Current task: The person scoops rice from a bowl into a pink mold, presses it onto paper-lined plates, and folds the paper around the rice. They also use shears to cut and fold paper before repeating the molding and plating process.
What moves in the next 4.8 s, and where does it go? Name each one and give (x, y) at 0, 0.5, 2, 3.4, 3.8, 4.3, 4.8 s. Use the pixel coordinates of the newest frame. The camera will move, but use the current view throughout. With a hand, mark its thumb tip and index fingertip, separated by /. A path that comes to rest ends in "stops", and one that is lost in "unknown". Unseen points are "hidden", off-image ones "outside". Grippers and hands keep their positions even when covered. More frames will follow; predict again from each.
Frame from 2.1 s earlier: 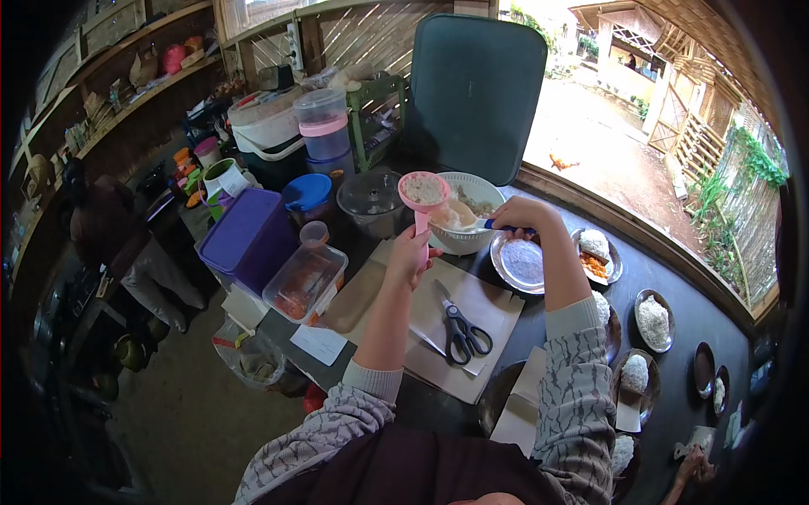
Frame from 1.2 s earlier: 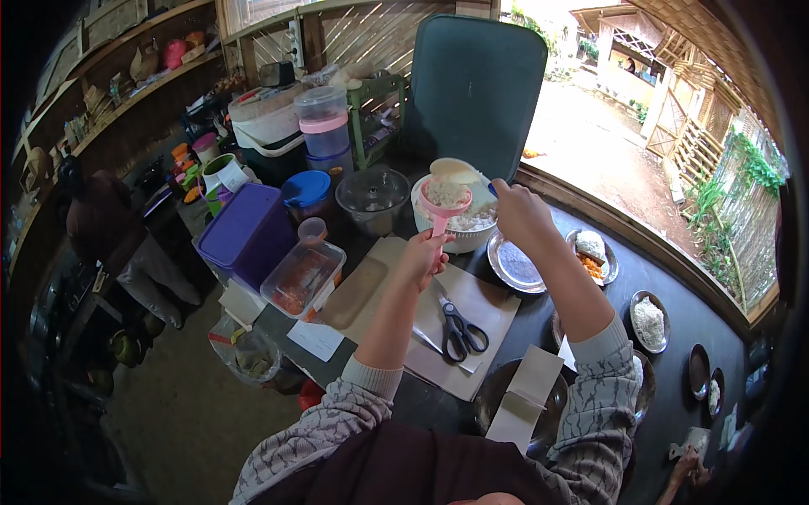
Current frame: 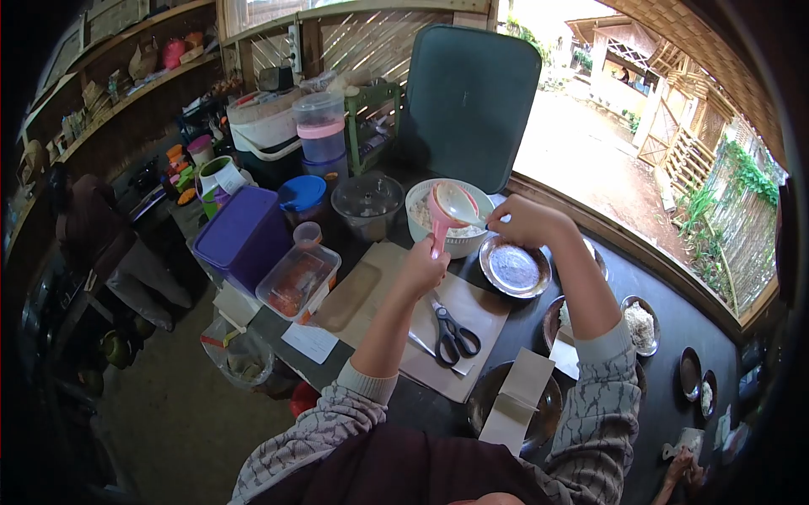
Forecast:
pink rice mold with handle: (445, 212) (448, 212) (450, 214) (461, 210) (454, 215) (459, 218) (447, 201)
white rice spoon with blue handle: (464, 210) (471, 207) (474, 205) (481, 189) (468, 209) (469, 216) (462, 171)
left hand: (449, 250)/(447, 244) (449, 247)/(452, 243) (444, 250)/(447, 239) (443, 254)/(444, 229) (440, 255)/(442, 231) (441, 257)/(444, 232) (429, 248)/(431, 222)
right hand: (494, 224)/(493, 226) (514, 216)/(513, 216) (506, 221)/(506, 223) (514, 216)/(514, 215) (500, 231)/(495, 222) (498, 246)/(496, 236) (505, 208)/(502, 193)

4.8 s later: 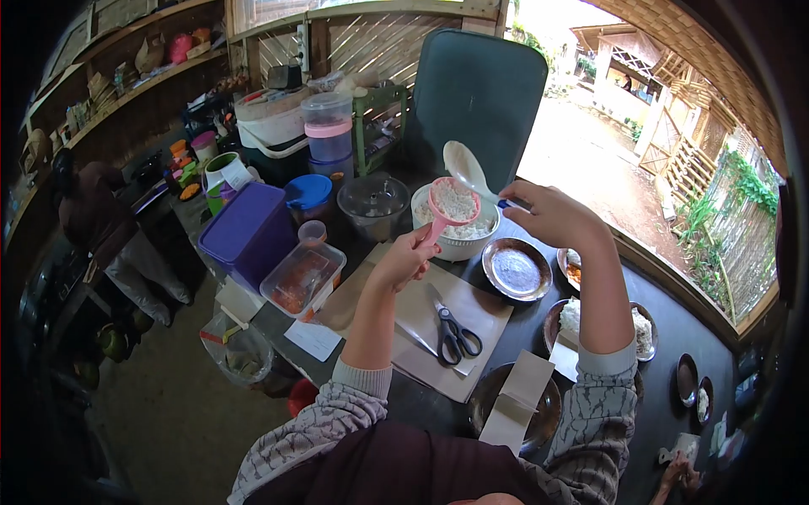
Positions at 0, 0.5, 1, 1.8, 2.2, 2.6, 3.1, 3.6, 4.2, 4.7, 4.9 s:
pink rice mold with handle: (454, 203) (440, 203) (461, 216) (452, 218) (446, 210) (444, 206) (469, 191) (566, 268) (591, 357) (578, 378) (564, 391)
white rice spoon with blue handle: (470, 174) (485, 204) (476, 189) (466, 211) (475, 192) (462, 231) (466, 229) stops
large brown glass plate: (516, 409) (516, 409) (516, 409) (516, 409) (516, 409) (516, 409) (516, 409) (516, 409) (516, 409) (508, 409) (495, 421)
creased brown paper strip: (518, 401) (518, 401) (518, 401) (518, 401) (518, 401) (518, 401) (518, 401) (518, 401) (519, 403) (511, 399) (493, 410)
left hand: (436, 248)/(437, 223) (435, 240)/(439, 225) (443, 253)/(444, 230) (441, 253)/(439, 232) (432, 248)/(433, 232) (432, 245)/(431, 229) (456, 243)/(471, 230) (545, 333)/(554, 307) (530, 372)/(533, 353) (491, 379)/(504, 358) (493, 379)/(513, 365)
right hand: (511, 211)/(509, 197) (527, 242)/(530, 223) (512, 220)/(509, 199) (502, 237)/(496, 229) (500, 215)/(497, 211) (484, 235)/(483, 232) (476, 216)/(472, 244) (552, 304)/(536, 316) (581, 385)/(563, 392) (578, 406)/(567, 407) (574, 420)/(562, 420)

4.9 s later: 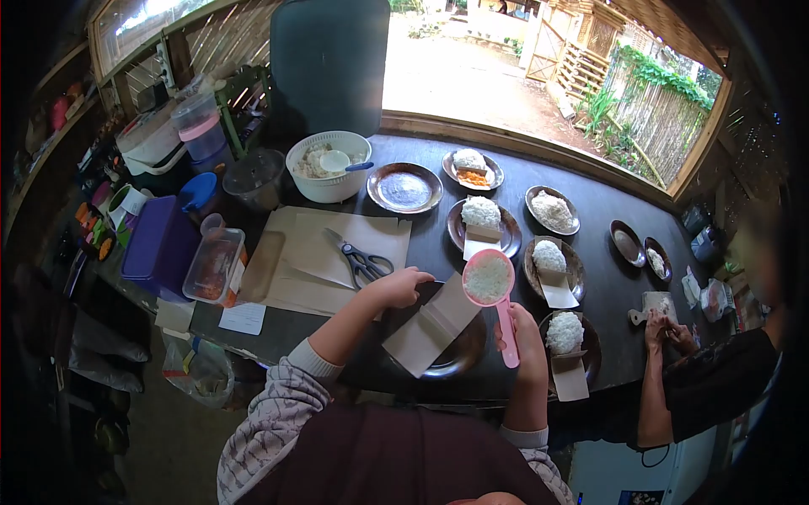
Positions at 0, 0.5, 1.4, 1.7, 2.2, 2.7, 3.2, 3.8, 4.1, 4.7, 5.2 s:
pink rice mold with handle: (488, 279) (492, 298) (460, 316) (455, 314) (455, 312) (442, 320) (447, 321) stops
creased brown paper strip: (434, 324) (436, 334) (412, 349) stops
left hand: (416, 292)/(430, 273) (427, 327)/(438, 322) (421, 332)/(430, 330) (422, 329)/(426, 326) (414, 322)/(419, 315) (416, 322)/(418, 318) (419, 327)/(421, 323) (420, 328)/(422, 316) (420, 328)/(422, 315) (422, 327)/(423, 309) (424, 327)/(428, 302)
right hand: (512, 304)/(500, 308) (515, 327)/(505, 325) (487, 345)/(495, 321) (485, 342)/(492, 317) (483, 345)/(488, 317) (470, 346)/(468, 317) (473, 351)/(474, 325) stops

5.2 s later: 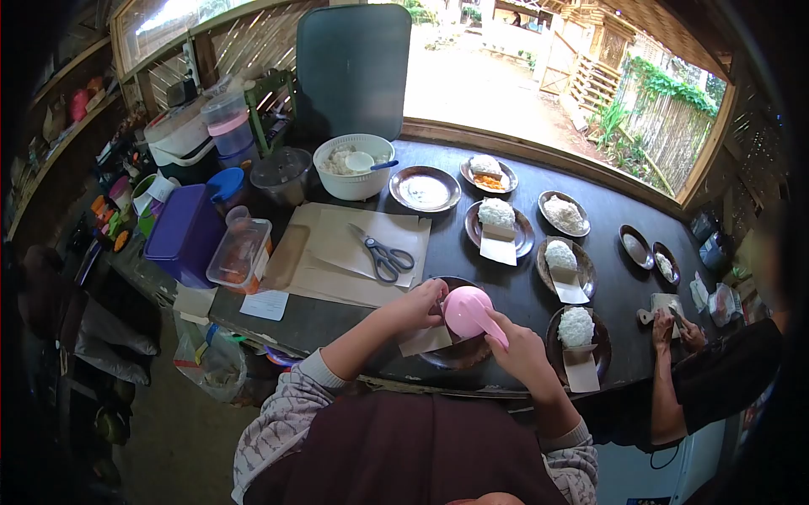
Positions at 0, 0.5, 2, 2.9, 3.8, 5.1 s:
pink rice mold with handle: (468, 311) (481, 286) (353, 156) (346, 159) stops
large brown glass plate: (450, 332) (450, 332) (450, 332) (450, 332) (475, 319) (507, 309)
creased brown paper strip: (430, 338) (434, 335) (429, 326) (429, 326) (470, 333) (506, 327)
left hand: (442, 316)/(447, 291) (443, 317)/(447, 288) (348, 157)/(346, 154) (417, 260)/(415, 260) (436, 302)/(437, 286) (376, 246)/(370, 235)
right hand: (490, 337)/(492, 310) (506, 319)/(516, 294) (353, 170)/(355, 165) (495, 209)/(495, 186) (509, 351)/(516, 335) (423, 298)/(424, 276)

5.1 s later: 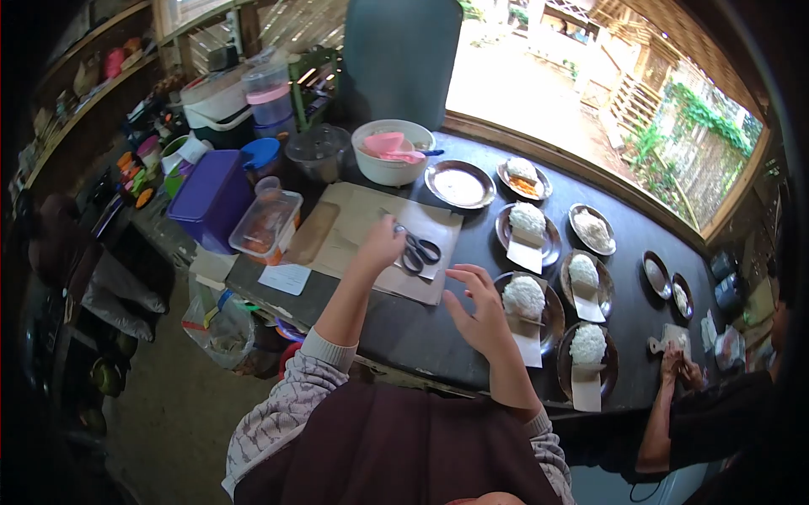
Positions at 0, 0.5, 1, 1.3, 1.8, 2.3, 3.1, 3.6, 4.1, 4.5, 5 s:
brown paper strip: (404, 246) (404, 246) (404, 246) (363, 234) (369, 233) (355, 214) (443, 210) (431, 219) (438, 222) (436, 222) (432, 228)
black-handled shears: (413, 246) (401, 235) (407, 241) (408, 236) (402, 240) (401, 236) hidden hidden hidden hidden (401, 217)
left hand: (406, 234)/(402, 222) (354, 253)/(338, 231) (346, 253)/(335, 240) (341, 247)/(322, 237) (351, 238)/(341, 241) (340, 213)/(334, 214) (432, 206)/(435, 209) (420, 212)/(424, 213) (426, 216)/(422, 200) (419, 221)/(423, 214) (421, 236)/(421, 213)
right hand: (450, 292)/(454, 270) (398, 250)/(411, 229) (408, 259)/(418, 233) (409, 254)/(415, 235) (406, 260)/(410, 244) (404, 252)/(409, 240) (454, 228)/(451, 217) (450, 231)/(447, 220) (438, 243)/(443, 217) (439, 241)/(443, 215) (439, 244)/(436, 231)

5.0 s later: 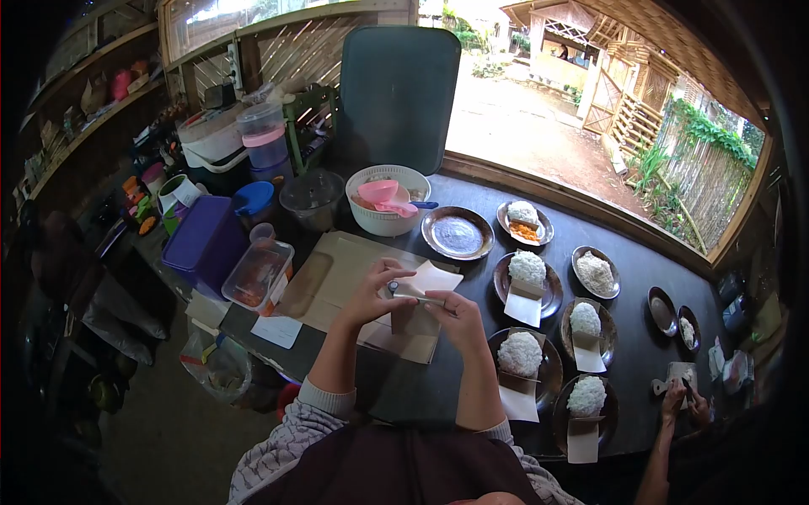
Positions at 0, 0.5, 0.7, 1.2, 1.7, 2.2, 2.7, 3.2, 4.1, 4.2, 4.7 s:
brown paper strip: (422, 290) (418, 298) (417, 313) (439, 294) (430, 286) (428, 290) (427, 290) (426, 292) (447, 265) stops
left hand: (411, 297)/(411, 273) (410, 299)/(409, 293) (417, 293)/(414, 291) (423, 300)/(415, 311) (413, 292)/(411, 302) (410, 297)/(414, 298) (409, 303)/(415, 297) (408, 303)/(413, 299) (415, 289)/(423, 284) (424, 290)/(430, 285) (432, 294)/(434, 290)
right hand: (429, 305)/(427, 292) (440, 297)/(445, 278) (426, 307)/(423, 300) (448, 288)/(443, 286) (444, 302)/(438, 299) (441, 308)/(435, 300) (440, 312)/(436, 300) (440, 315)/(436, 302) (446, 298)/(444, 286) (450, 292)/(450, 282) (447, 292)/(449, 282)

